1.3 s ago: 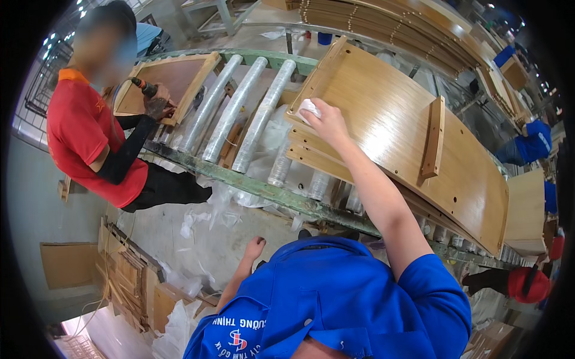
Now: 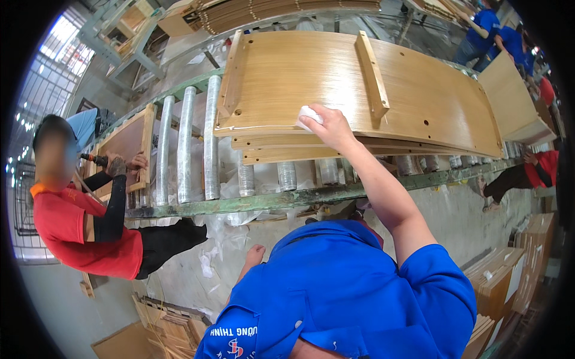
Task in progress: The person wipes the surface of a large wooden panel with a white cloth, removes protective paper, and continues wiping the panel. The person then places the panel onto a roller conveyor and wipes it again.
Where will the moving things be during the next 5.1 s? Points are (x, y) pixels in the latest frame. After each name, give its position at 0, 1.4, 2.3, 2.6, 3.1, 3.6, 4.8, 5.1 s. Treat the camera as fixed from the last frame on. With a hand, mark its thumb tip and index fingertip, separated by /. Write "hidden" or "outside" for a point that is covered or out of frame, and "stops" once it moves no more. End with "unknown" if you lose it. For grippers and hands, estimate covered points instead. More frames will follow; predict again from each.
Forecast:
small white glue bag: (308, 118) (416, 134) (444, 140) (465, 145) (477, 150) (483, 152) (501, 163) (492, 188)
left hand: (267, 244)/(265, 244) (291, 225)/(289, 223) (384, 163)/(391, 149) (392, 154)/(392, 137) (379, 152)/(379, 134) (380, 152)/(379, 135) (385, 150)/(379, 135) (382, 147)/(377, 133)
right hand: (303, 118)/(309, 114) (416, 132)/(418, 129) (446, 138)/(447, 135) (468, 143)/(467, 141) (481, 146)/(479, 146) (487, 148)/(486, 148) (505, 159)/(503, 162) (496, 193)/(495, 185)

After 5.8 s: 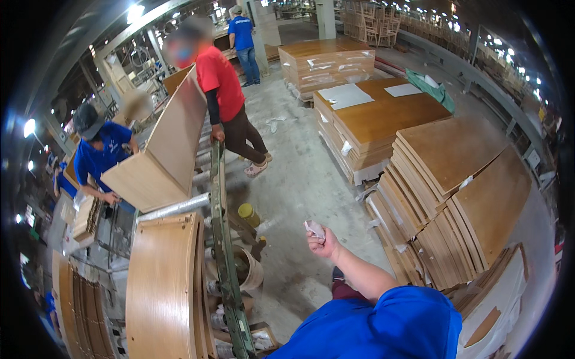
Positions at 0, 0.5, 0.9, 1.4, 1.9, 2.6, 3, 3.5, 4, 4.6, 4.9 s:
small white glue bag: (314, 231) (353, 173) (355, 169) (351, 132) (368, 133) (412, 116) (416, 132) stops
long glossy brown wooden panel: (395, 115) (395, 115) (395, 115) (395, 115) (395, 115) (395, 115) (395, 115) (391, 125) (392, 124) (404, 136) (403, 138)
left hand: (232, 326)/(218, 323) (268, 247)/(258, 244) (272, 244)/(265, 246) (271, 170)/(268, 174) (308, 141)/(308, 142) (329, 117)/(328, 120) (335, 108)/(337, 108) (336, 118)/(333, 120) (339, 121)/(332, 119) (345, 136)/(340, 135) (347, 115)/(345, 117)
right hand: (316, 223)/(309, 228) (354, 165)/(342, 167) (357, 163)/(345, 165) (357, 130)/(346, 129) (370, 133)/(366, 130) (417, 120)/(414, 113) (381, 138)/(375, 137) (369, 152)/(366, 162) (370, 151)/(362, 161) (385, 168)/(388, 183) (378, 166)/(370, 176)

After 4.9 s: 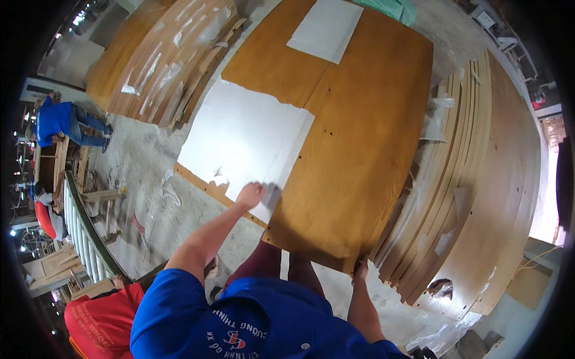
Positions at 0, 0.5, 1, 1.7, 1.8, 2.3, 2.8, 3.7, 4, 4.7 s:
long glossy brown wooden panel: (368, 130) (374, 129) (375, 130) (374, 111) (378, 106) (378, 115) (377, 127) (376, 129) (370, 133) (352, 121)
small white foam sheet: (325, 30) (325, 30) (324, 31) (324, 29) (322, 26) (337, 23) (282, 111) (294, 134) (243, 221) (218, 249)
large torn white foam sheet: (244, 144) (244, 144) (244, 144) (244, 144) (244, 144) (244, 144) (244, 144) (228, 166) (212, 190) (213, 242)
left hand: (264, 189)/(261, 188) (289, 60)/(284, 59) (300, 49)/(289, 44) (295, 47)/(288, 46) (296, 39)/(291, 38) (325, 20)/(326, 22) (251, 146)/(252, 126) (302, 175)/(304, 167) (227, 229)/(226, 230) (225, 251)/(227, 240)
right hand: (368, 253)/(359, 255) (357, 277)/(343, 271) (335, 267)/(320, 258) (338, 266)/(321, 255) (346, 262)/(329, 253) unknown

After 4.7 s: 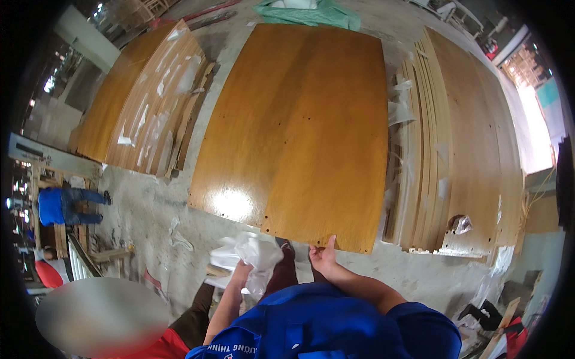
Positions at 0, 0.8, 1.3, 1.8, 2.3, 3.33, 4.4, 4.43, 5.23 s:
small white glue bag: (461, 224) (461, 224) (461, 224) (428, 179) (249, 156) (142, 108) (207, 31) (211, 31) (234, 50)
long glossy brown wooden panel: (334, 126) (321, 119) stops
small white foam sheet: (252, 258) (289, 234) (289, 254) (237, 256) (188, 286) (122, 212) (181, 66) (183, 62) outside
large torn white foam sheet: (243, 258) (284, 227) (286, 250) (243, 254) (193, 284) (124, 213) (180, 65) (183, 62) outside
left hand: (255, 265)/(254, 256) (281, 221)/(287, 214) (295, 263)/(289, 251) (219, 260)/(216, 249) (196, 295)/(204, 288) (127, 218)/(130, 211) (175, 62)/(180, 59) (177, 59)/(182, 56) outside
right hand: (334, 234)/(317, 235) (345, 214)/(342, 215) (456, 224)/(456, 223) (438, 173)/(438, 165) (274, 140)/(251, 138) (152, 105)/(145, 105) (219, 33)/(212, 29) (222, 34)/(214, 30) (239, 50)/(243, 44)

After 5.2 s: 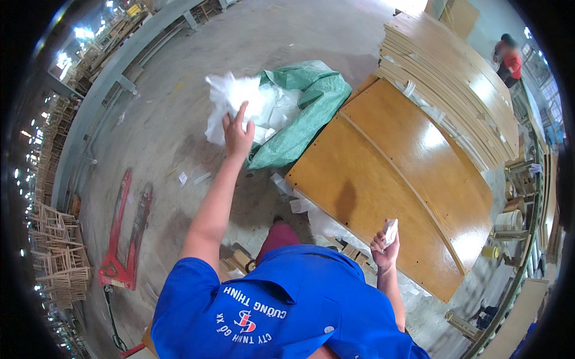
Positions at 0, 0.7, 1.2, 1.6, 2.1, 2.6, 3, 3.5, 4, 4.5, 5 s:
small white glue bag: (390, 232) (347, 219) (353, 192) (348, 218) (372, 219) (380, 142) (378, 113) (377, 112) (372, 122) (362, 140) (362, 142)
long glossy brown wooden panel: (429, 153) (429, 153) (429, 153) (428, 172) (412, 184) (413, 177) stops
small white foam sheet: (235, 103) (285, 135) (293, 108) stops
large torn white foam sheet: (232, 103) (285, 135) (293, 108) stops
left hand: (251, 123)/(248, 105) (288, 154)/(284, 155) (331, 95)/(335, 94) (354, 116)/(351, 106) (340, 149)/(338, 141) (336, 141)/(336, 130) stops
right hand: (395, 227)/(387, 219) (356, 216)/(348, 206) (364, 193)/(355, 180) (360, 219)/(352, 206) (383, 220)/(375, 208) (384, 140)/(383, 139) (379, 108)/(382, 112) (377, 108)/(382, 113) (372, 117)/(376, 122) (363, 136)/(367, 140) (362, 138)/(366, 142)

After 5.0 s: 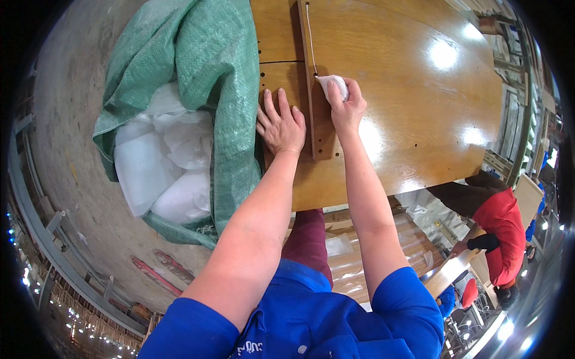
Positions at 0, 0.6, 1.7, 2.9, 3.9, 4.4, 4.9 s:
small white glue bag: (333, 87) (332, 152) (346, 164) (416, 153) (450, 152) (454, 147) (459, 157)
right hand: (331, 83)/(338, 81) (330, 150)/(335, 144) (344, 163)/(349, 158) (418, 152)/(419, 152) (453, 149)/(452, 150) (458, 146)/(456, 147) (464, 160)/(459, 156)

